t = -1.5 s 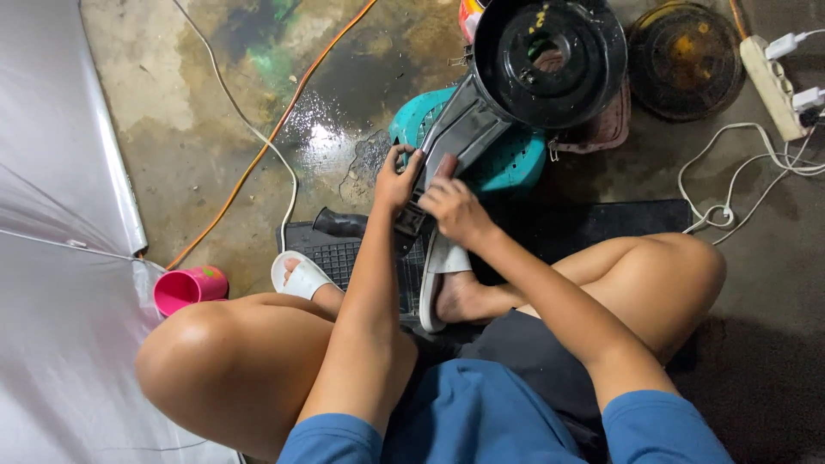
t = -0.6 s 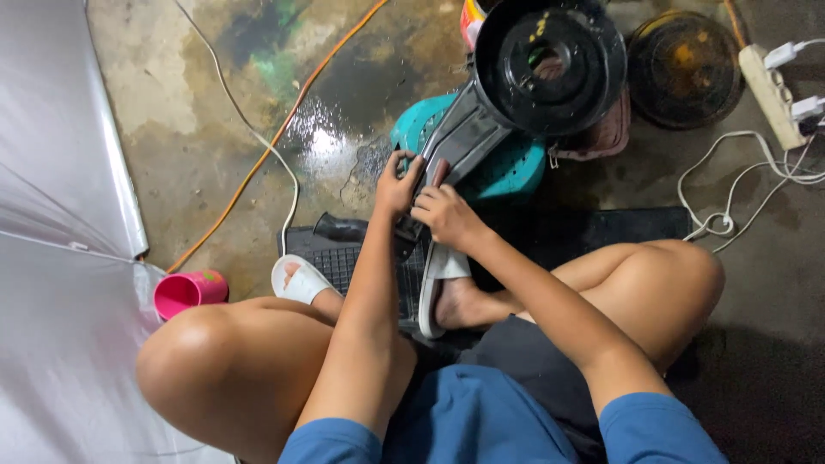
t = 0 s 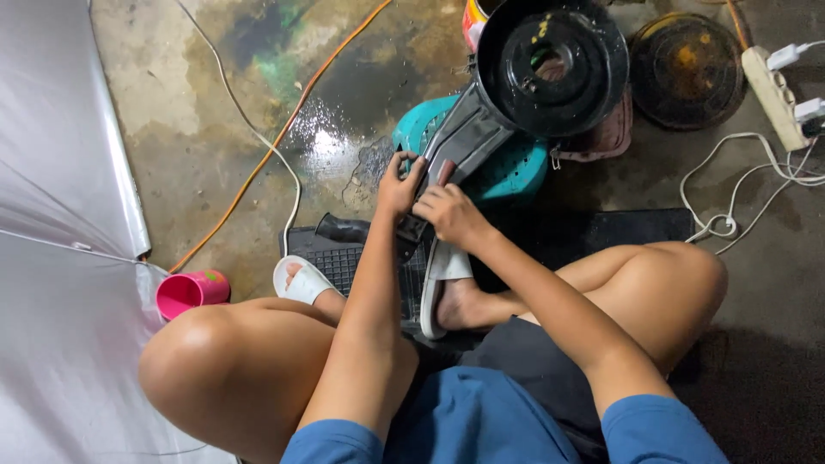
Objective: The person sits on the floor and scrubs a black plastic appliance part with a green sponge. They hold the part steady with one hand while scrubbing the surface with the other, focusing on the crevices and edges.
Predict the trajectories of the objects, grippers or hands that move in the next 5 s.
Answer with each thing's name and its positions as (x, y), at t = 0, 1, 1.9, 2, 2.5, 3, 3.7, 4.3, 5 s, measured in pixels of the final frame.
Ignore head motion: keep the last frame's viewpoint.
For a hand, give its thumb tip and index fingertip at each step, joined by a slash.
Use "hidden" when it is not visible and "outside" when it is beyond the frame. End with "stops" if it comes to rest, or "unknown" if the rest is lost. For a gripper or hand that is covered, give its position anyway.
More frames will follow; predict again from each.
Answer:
small reddish-brown scrubbing tool: (445, 173) (450, 167) (445, 172) (456, 160) (443, 175) (461, 160) (455, 162) (463, 154) (453, 164)
right hand: (435, 215)/(418, 210) (437, 206)/(420, 202) (434, 212)/(418, 212) (441, 199)/(426, 196) (429, 217)/(417, 216) (444, 199)/(427, 190) (437, 205)/(428, 200) (435, 208)/(425, 202) (429, 220)/(421, 214)

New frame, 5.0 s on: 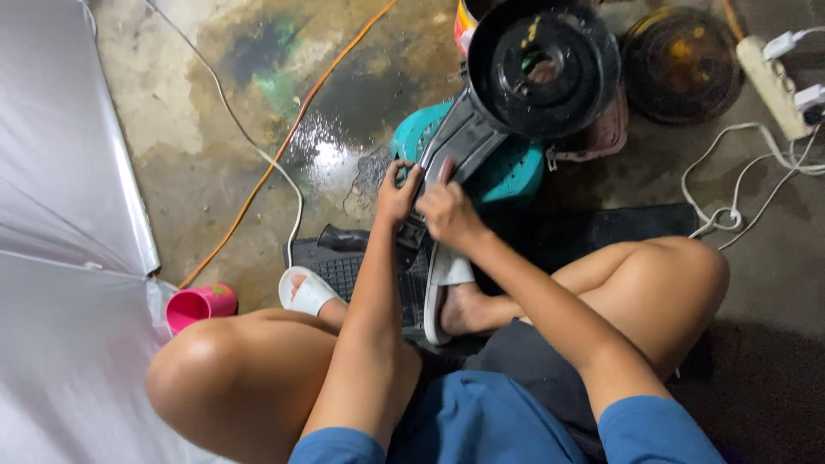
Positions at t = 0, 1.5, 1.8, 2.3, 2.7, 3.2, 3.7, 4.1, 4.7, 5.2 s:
small reddish-brown scrubbing tool: (446, 171) (458, 167) (455, 174) (450, 181) (449, 179) (452, 181) (471, 164) (462, 177) (472, 166) (469, 165)
black plastic round housing with long neck: (500, 111) (500, 114) (497, 117) (495, 113) (486, 125) (487, 117) (496, 111) (498, 109) (503, 105) (507, 106)
left hand: (416, 175)/(409, 175) (421, 173)/(413, 171) (419, 173)/(412, 172) (423, 172)/(417, 170) (418, 177)/(411, 175) (418, 169)/(412, 169) (426, 166)/(419, 165) (426, 164)/(420, 164) (430, 163)/(423, 163) (433, 163)/(426, 162)
right hand: (425, 227)/(417, 221) (439, 211)/(431, 203) (437, 216)/(433, 209) (443, 227)/(430, 219) (436, 220)/(430, 214) (427, 223)/(429, 218) (440, 205)/(441, 199) (439, 221)/(436, 214) (446, 205)/(442, 201) (443, 208)/(445, 203)

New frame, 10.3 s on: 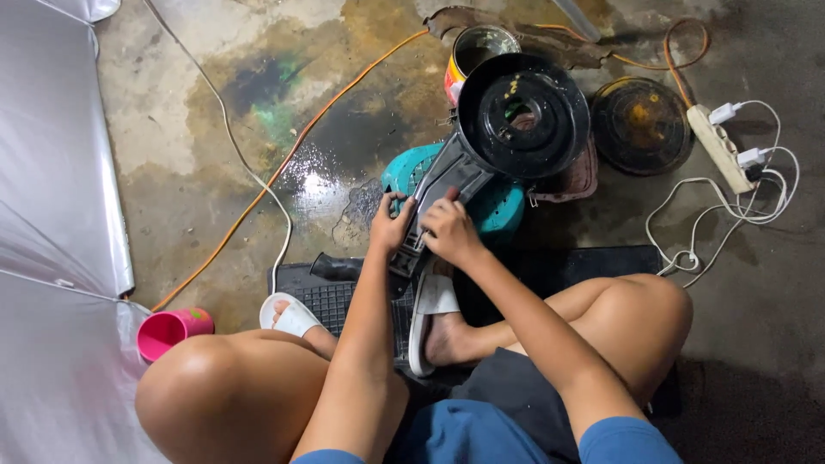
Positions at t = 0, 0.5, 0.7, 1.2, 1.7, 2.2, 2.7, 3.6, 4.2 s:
small reddish-brown scrubbing tool: (450, 195) (433, 211) (444, 200) (440, 204) (441, 204) (449, 197) (465, 188) (439, 205) (441, 204)
right hand: (421, 234)/(424, 228) (411, 256)/(414, 250) (417, 240)/(419, 235) (416, 247)/(418, 238) (416, 244)/(417, 238) (423, 233)/(424, 228) (430, 223)/(431, 217) (419, 249)/(419, 238) (420, 246)/(422, 239)

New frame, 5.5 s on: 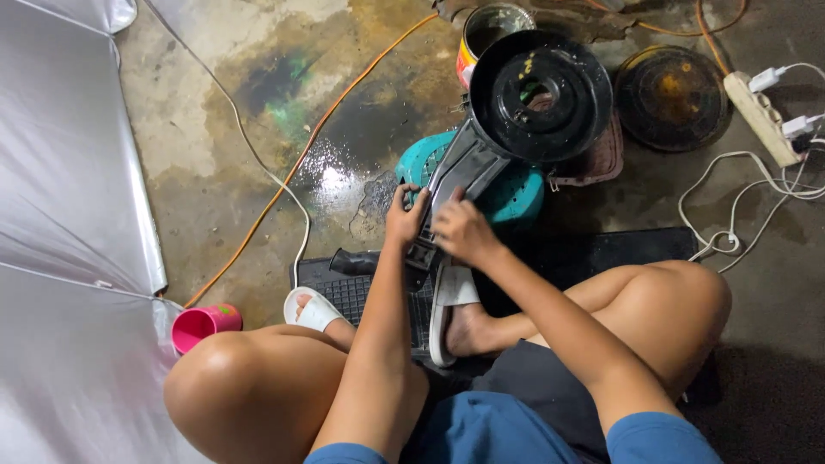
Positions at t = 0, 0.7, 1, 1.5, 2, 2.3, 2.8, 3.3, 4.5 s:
small reddish-brown scrubbing tool: (456, 196) (469, 183) (466, 187) (454, 199) (469, 184) (463, 187) (465, 190) (463, 193) (454, 203)
right hand: (433, 238)/(437, 231) (439, 222)/(446, 217) (438, 227)/(444, 220) (431, 241)/(435, 236) (440, 224)/(445, 219) (435, 227)/(445, 222) (439, 227)/(444, 226) (438, 233)/(443, 228) (432, 247)/(439, 241)

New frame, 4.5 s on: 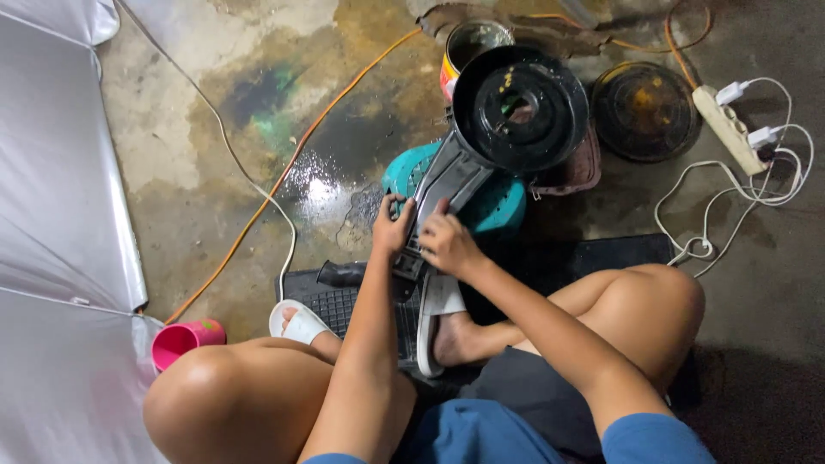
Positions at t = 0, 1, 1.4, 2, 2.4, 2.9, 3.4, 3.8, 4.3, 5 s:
small reddish-brown scrubbing tool: (441, 208) (439, 212) (440, 210) (444, 208) (439, 211) (454, 194) (440, 210) (441, 208) (465, 188) (469, 191)
right hand: (420, 251)/(427, 245) (416, 254)/(421, 248) (417, 252)/(422, 245) (418, 247)/(425, 244) (415, 256)/(421, 247) (427, 233)/(432, 225) (418, 255)/(421, 246) (421, 251)/(423, 243) (434, 224)/(438, 218) (436, 225)/(440, 219)

